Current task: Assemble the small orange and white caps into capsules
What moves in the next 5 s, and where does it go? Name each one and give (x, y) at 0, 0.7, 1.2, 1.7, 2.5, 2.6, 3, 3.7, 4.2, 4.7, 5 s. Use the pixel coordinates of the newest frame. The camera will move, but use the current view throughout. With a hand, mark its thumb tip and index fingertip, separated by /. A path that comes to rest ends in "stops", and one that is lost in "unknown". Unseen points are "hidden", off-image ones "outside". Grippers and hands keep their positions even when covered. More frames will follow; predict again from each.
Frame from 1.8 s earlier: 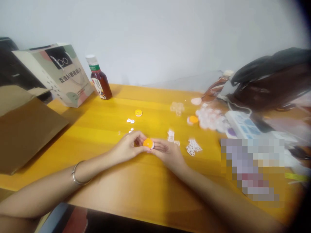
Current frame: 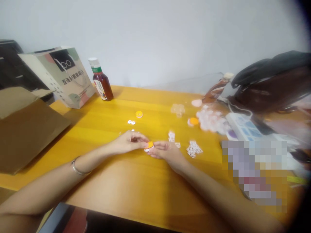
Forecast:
orange round cap: (150, 144) (148, 147) (147, 147) (147, 152) (151, 155) (151, 156) (152, 157) (151, 159) stops
small white square plastic piece: hidden hidden hidden hidden (188, 138) (188, 136) (186, 132) (154, 144) (152, 141) (154, 143) (155, 144)
left hand: (146, 146)/(149, 144) (148, 152)/(151, 145) (148, 155)/(152, 145) (146, 158)/(151, 151) (149, 161)/(155, 154) (150, 162)/(156, 155) (150, 163)/(157, 155) (150, 149)/(155, 137) (148, 143)/(153, 138) (150, 145)/(150, 140) (149, 141)/(148, 141)
right hand: (149, 151)/(148, 148) (149, 154)/(148, 144) (152, 151)/(151, 140) (179, 128)/(182, 134) (186, 137)/(191, 140) (186, 135)/(191, 139) (185, 133)/(187, 133) (156, 145)/(155, 142) (153, 144)/(154, 139) (155, 146)/(155, 144) (155, 147)/(157, 147)

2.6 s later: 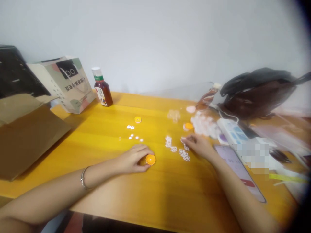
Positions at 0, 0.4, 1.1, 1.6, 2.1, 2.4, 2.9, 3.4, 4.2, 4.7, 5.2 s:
small white square plastic piece: (183, 140) (182, 136) (153, 148) (151, 145) (153, 147) (154, 148) (154, 143) (153, 143) (153, 150) stops
left hand: (149, 165)/(154, 158) (149, 166)/(155, 158) (149, 153)/(154, 141) (147, 147)/(152, 142) (149, 149)/(149, 144) (148, 145)/(148, 145) (145, 141)/(148, 136) (146, 141)/(151, 139) (149, 151)/(155, 147) stops
right hand: (182, 139)/(186, 143) (181, 138)/(183, 137) (154, 148)/(153, 145) (152, 147)/(153, 143) (154, 150)/(154, 148) (153, 150)/(155, 150) (157, 145)/(155, 145) (156, 146)/(155, 145) (156, 148)/(152, 149) (155, 149)/(153, 149) (154, 150)/(152, 149)

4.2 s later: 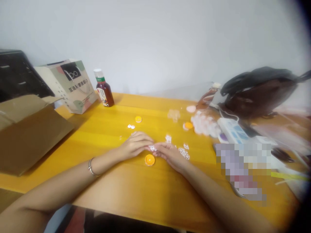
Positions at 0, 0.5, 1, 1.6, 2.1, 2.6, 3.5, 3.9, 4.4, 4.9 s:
small white square plastic piece: (152, 148) (152, 147) (151, 148) (151, 146) (151, 148) (151, 145) (151, 147) (168, 136) (177, 127) (173, 121)
small white plastic insert: hidden hidden hidden hidden hidden hidden hidden hidden (161, 132) (158, 124)
left hand: (149, 149)/(154, 146) (150, 149)/(155, 146) (150, 149)/(155, 146) (152, 147)/(151, 145) (148, 148)/(151, 147) (145, 138)/(149, 135) (163, 136)/(165, 137) (162, 135)/(162, 135) (161, 132)/(161, 132) (156, 123)/(155, 125)
right hand: (155, 146)/(152, 147) (154, 147)/(152, 147) (154, 148)/(152, 148) (152, 146)/(152, 148) (155, 149)/(154, 146) (153, 150)/(155, 151) (153, 153)/(154, 153) (169, 142)/(170, 143) (177, 130)/(175, 132) (172, 124)/(170, 126)

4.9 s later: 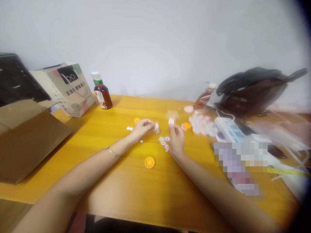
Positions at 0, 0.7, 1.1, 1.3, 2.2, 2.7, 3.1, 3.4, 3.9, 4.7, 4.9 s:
small white square plastic piece: (171, 122) (157, 138) (159, 138) (159, 138) (155, 140) (155, 141) (154, 141) (153, 141) (154, 141) (152, 146) (147, 143)
small white plastic insert: (156, 126) (154, 138) (154, 140) (153, 143) (154, 139) hidden hidden hidden hidden hidden hidden
left hand: (155, 125)/(154, 126) (152, 139)/(151, 137) (152, 142)/(154, 138) (152, 145)/(155, 145) (152, 141)/(155, 135) (152, 142)/(158, 139) (151, 142)/(155, 138) (152, 143)/(155, 139) (153, 143)/(155, 140) (153, 144)/(153, 144) (149, 144)/(150, 142)
right hand: (170, 125)/(169, 127) (157, 142)/(158, 144) (157, 142)/(158, 143) (157, 142)/(158, 143) (156, 144)/(155, 145) (154, 145)/(153, 146) (153, 147)/(153, 147) (153, 147)/(152, 147) (156, 145)/(153, 148) (153, 148)/(153, 152) (148, 165)/(151, 152)

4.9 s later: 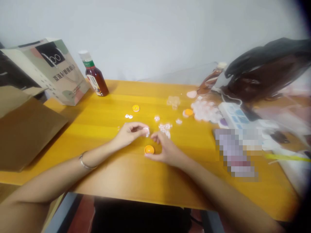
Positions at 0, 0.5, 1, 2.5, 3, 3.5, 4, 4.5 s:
orange round cap: (149, 150) (150, 139) (150, 139) (151, 137) (152, 137) (155, 133) (153, 135) (154, 137)
small white square plastic piece: (146, 131) (148, 134) (149, 136) (149, 134) (150, 136) (153, 131) stops
clear plastic cap: hidden hidden hidden hidden hidden (157, 113) (147, 127) (150, 131)
left hand: (148, 132)/(149, 130) (148, 136)/(148, 135) (149, 136)/(150, 136) (148, 123)/(150, 117) (171, 105)/(174, 99) (154, 112)/(154, 108) (144, 127)/(144, 120) (151, 134)/(150, 129)
right hand: (148, 152)/(150, 140) (147, 144)/(149, 138) (147, 144)/(149, 138) (149, 142)/(149, 135) (151, 144)/(151, 134) (152, 139)/(153, 130) (151, 140)/(150, 134) (150, 141)/(149, 136)

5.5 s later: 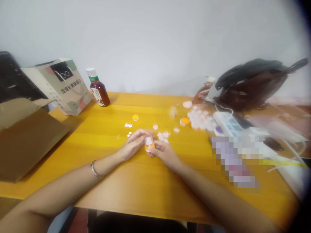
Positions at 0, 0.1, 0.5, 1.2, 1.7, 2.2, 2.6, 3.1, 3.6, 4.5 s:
left hand: (145, 138)/(148, 136) (147, 141)/(148, 136) (148, 140)/(145, 138) (148, 144)/(145, 141) (148, 144)/(144, 141) (146, 141)/(143, 138) (149, 143)/(144, 137) (147, 141)/(151, 134) (145, 140)/(148, 137) (146, 140)/(147, 137)
right hand: (149, 149)/(148, 149) (148, 150)/(148, 148) (147, 149)/(146, 146) (148, 150)/(147, 145) (149, 149)/(148, 143) (149, 150)/(148, 150) (148, 150)/(147, 147) (148, 150)/(146, 147) (149, 152)/(147, 155) (150, 149)/(148, 151)

